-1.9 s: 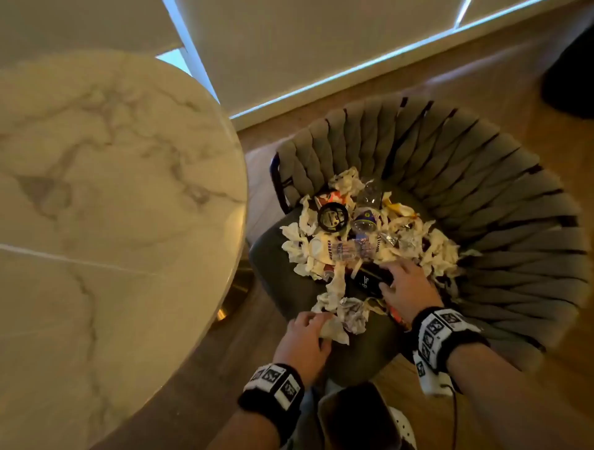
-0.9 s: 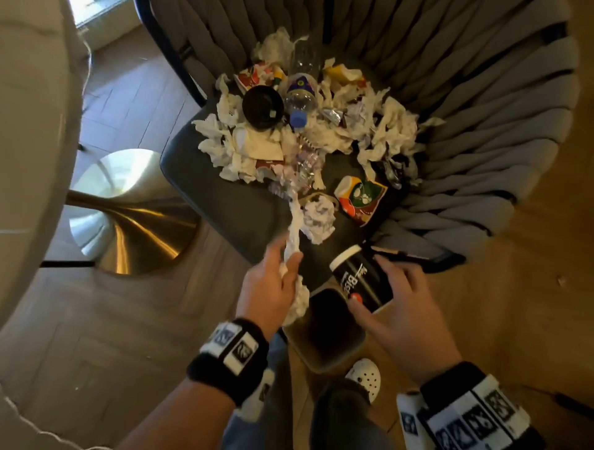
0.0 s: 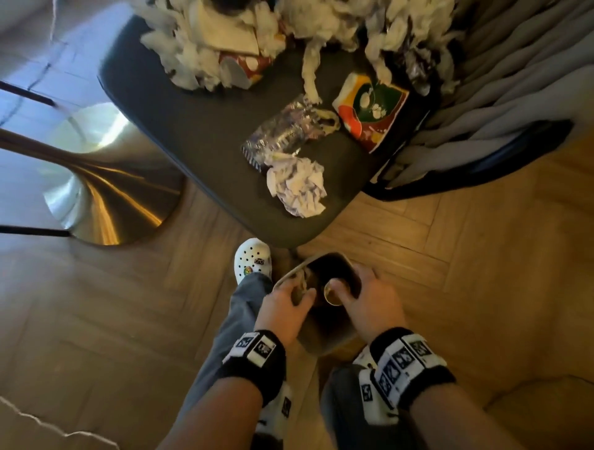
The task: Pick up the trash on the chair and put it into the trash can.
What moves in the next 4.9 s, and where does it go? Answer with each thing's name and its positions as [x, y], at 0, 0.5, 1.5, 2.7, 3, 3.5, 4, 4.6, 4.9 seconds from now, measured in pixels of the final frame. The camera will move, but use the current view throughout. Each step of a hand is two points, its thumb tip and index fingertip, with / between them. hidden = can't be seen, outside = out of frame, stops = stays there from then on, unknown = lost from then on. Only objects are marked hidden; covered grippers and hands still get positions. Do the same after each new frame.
crushed clear plastic and paper ball: [292, 162] [270, 166] [315, 150] [327, 298] hidden hidden hidden hidden hidden
bunch of tissues with black lid: [213, 39] [213, 39] [235, 31] [295, 285] [315, 289] [315, 289] [315, 289] [315, 289] hidden
colorful printed paper cup: [370, 110] [370, 110] [370, 110] [370, 110] [370, 110] [349, 109] [335, 105] [370, 208] [364, 315]
tissue strips with red wrapper: hidden hidden hidden hidden [236, 46] [236, 46] [242, 62] [262, 119] [314, 309]
left hand: [314, 289]/[304, 280] [215, 74]/[187, 47] [253, 73]/[227, 18] [325, 325]/[306, 283] [301, 304]/[304, 300] [249, 70]/[218, 31] [266, 67]/[240, 56] [262, 137]/[264, 133] [316, 320]/[321, 320]
right hand: [331, 282]/[351, 265] [251, 187]/[257, 138] [284, 119]/[304, 109] [317, 302]/[338, 279] [334, 292]/[344, 288] [335, 130]/[360, 86] [309, 108]/[333, 90] [339, 220]/[358, 195] [348, 326]/[358, 315]

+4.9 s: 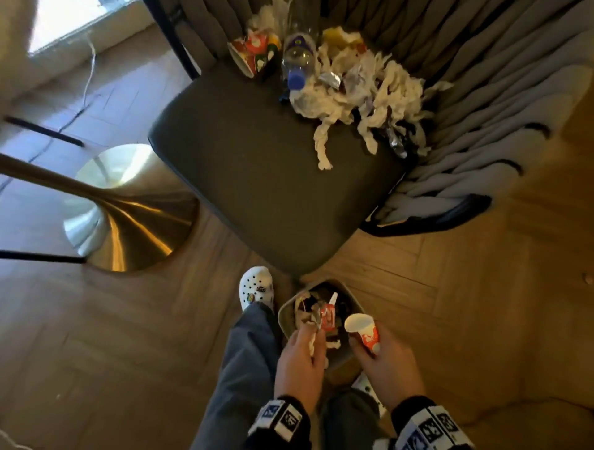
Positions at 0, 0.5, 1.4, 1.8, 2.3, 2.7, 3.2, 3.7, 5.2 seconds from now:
colorful printed paper cup: [254, 52] [254, 52] [257, 46] [252, 116] [306, 354] [317, 331] [293, 275] stops
clear plastic bottle with blue cap: [300, 46] [300, 46] [305, 25] [331, 125] [368, 367] [353, 325] [346, 287] stops
large bunch of white tissues: [360, 93] [360, 93] [360, 93] [360, 93] [360, 93] [360, 93] [343, 76] [328, 101] [333, 81]
left hand: [323, 337]/[327, 336] [309, 308]/[304, 299] [265, 69]/[234, 26] [266, 137]/[234, 106] [315, 384]/[296, 330] [319, 325]/[314, 308] [272, 122]/[275, 116] [274, 37]/[280, 4] [286, 30]/[257, 44]
right hand: [350, 342]/[358, 332] [332, 309]/[345, 292] [290, 40]/[324, 22] [330, 151]/[355, 108] [369, 389]/[382, 358] [345, 312]/[362, 291] [361, 80]/[383, 59] [358, 88]/[377, 78] [400, 25]/[400, 47]

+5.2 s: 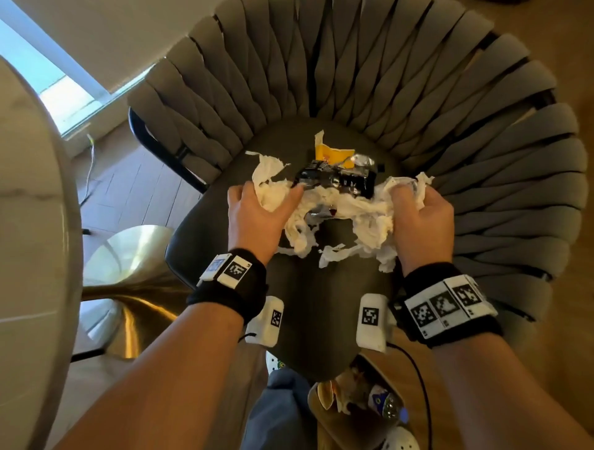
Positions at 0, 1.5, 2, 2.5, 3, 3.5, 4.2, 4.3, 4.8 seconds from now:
large bunch of white tissues: [339, 212] [346, 394] [358, 396] stops
yellow paper wrapper: [333, 154] [333, 154] [333, 154] [333, 154] [333, 154] [333, 154] [334, 164] [325, 156] [304, 207]
dark foil wrapper with tissue scraps: [339, 178] [339, 178] [339, 178] [339, 178] [347, 202] [345, 217] [347, 232] [350, 230] [336, 235]
left hand: [293, 187]/[264, 184] [352, 412]/[334, 397] [358, 403]/[333, 390] [347, 399]/[349, 415] [260, 270]/[258, 261] [289, 142]/[291, 157] [340, 181]/[327, 147] [337, 169]/[318, 140] [314, 209]/[298, 183]
right hand: [399, 188]/[403, 210] [367, 401]/[371, 385] [379, 387]/[372, 378] [388, 390]/[382, 397] [299, 243]/[304, 202] [326, 227]/[330, 227] [336, 229]/[348, 218] [346, 221]/[358, 212] [332, 235]/[342, 216]

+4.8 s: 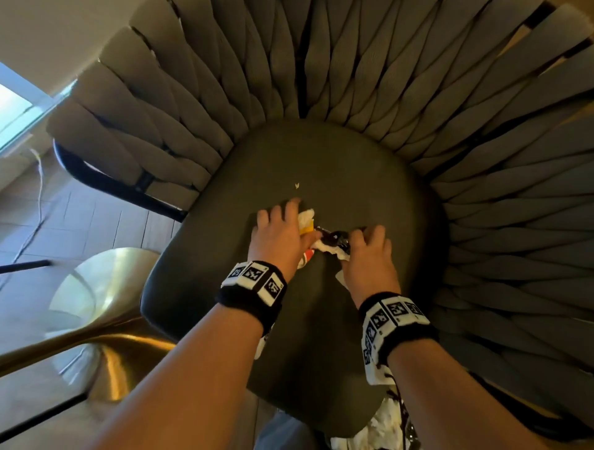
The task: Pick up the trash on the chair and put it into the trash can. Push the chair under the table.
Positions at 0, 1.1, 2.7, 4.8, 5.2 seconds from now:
yellow paper wrapper: [305, 232] [299, 211] [362, 440] outside outside
dark foil wrapper with tissue scraps: [336, 245] [426, 285] [384, 439] [403, 445] [403, 445]
left hand: [318, 234]/[295, 203] [300, 196]/[288, 196] outside/[341, 430] unknown
right hand: [341, 261]/[351, 237] [419, 286]/[422, 270] outside/[372, 419] unknown

